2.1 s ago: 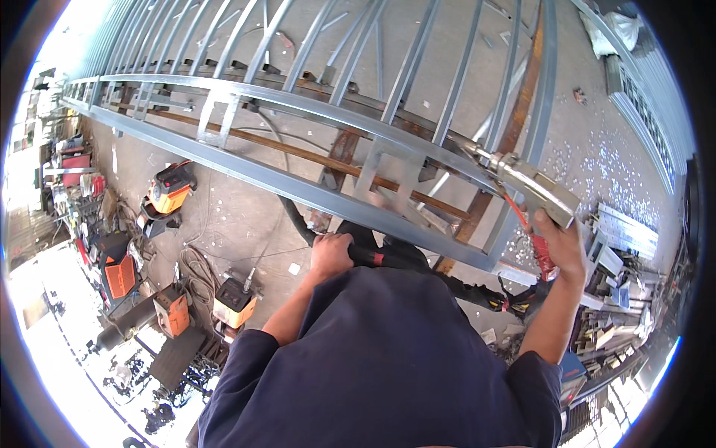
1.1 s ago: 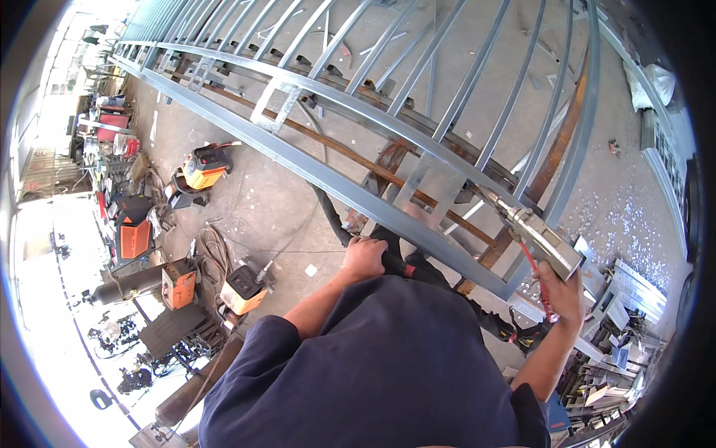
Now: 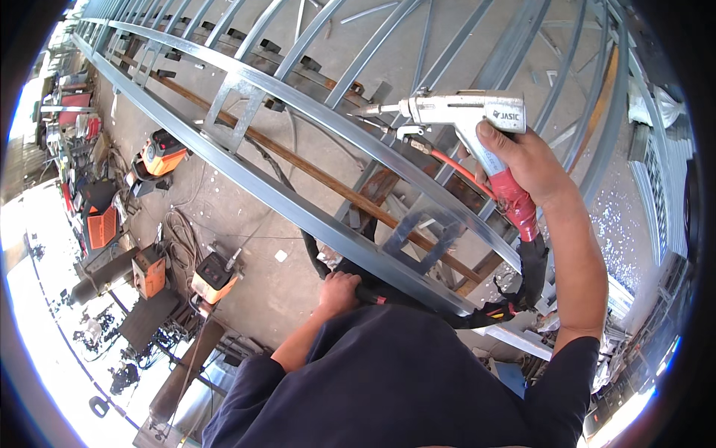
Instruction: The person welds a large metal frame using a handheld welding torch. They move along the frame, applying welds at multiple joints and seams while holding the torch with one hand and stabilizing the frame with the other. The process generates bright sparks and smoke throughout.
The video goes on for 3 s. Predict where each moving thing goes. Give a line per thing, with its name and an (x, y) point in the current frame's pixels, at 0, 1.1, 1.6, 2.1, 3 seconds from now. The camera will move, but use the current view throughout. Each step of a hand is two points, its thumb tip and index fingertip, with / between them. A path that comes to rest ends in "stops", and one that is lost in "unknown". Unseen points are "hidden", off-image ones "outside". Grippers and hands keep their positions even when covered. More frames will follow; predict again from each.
silver handheld welding torch: (475, 116) (491, 146) (490, 147) (494, 151) (534, 199)
black sleeved torch cable: (380, 299) (385, 300) (387, 300) (386, 299) (399, 304)
left hand: (357, 296)/(357, 285) (361, 296)/(367, 277) (362, 296)/(368, 277) (363, 294)/(368, 272) (380, 288)/(381, 270)
right hand: (479, 122)/(465, 119) (497, 161)/(485, 155) (494, 164)/(483, 156) (497, 168)/(485, 163) (537, 219)/(526, 200)

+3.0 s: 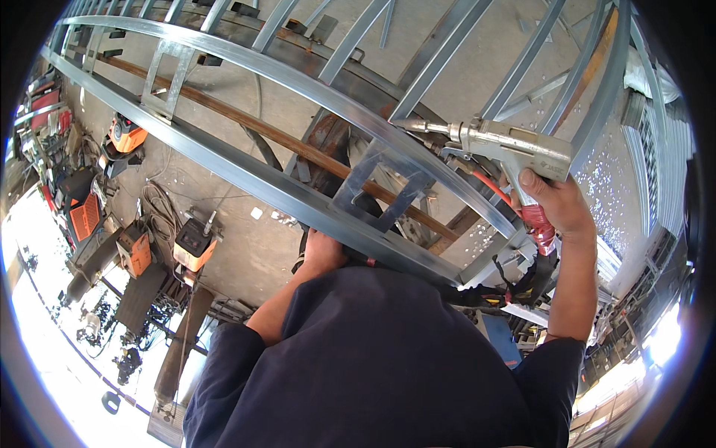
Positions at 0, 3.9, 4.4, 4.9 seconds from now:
silver handheld welding torch: (517, 149) (544, 192) stops
black sleeved torch cable: (369, 262) hidden hidden (451, 300)
right hand: (521, 174)/(507, 148) (545, 217)/(536, 193) (545, 220)/(539, 189) (548, 222)/(540, 198)

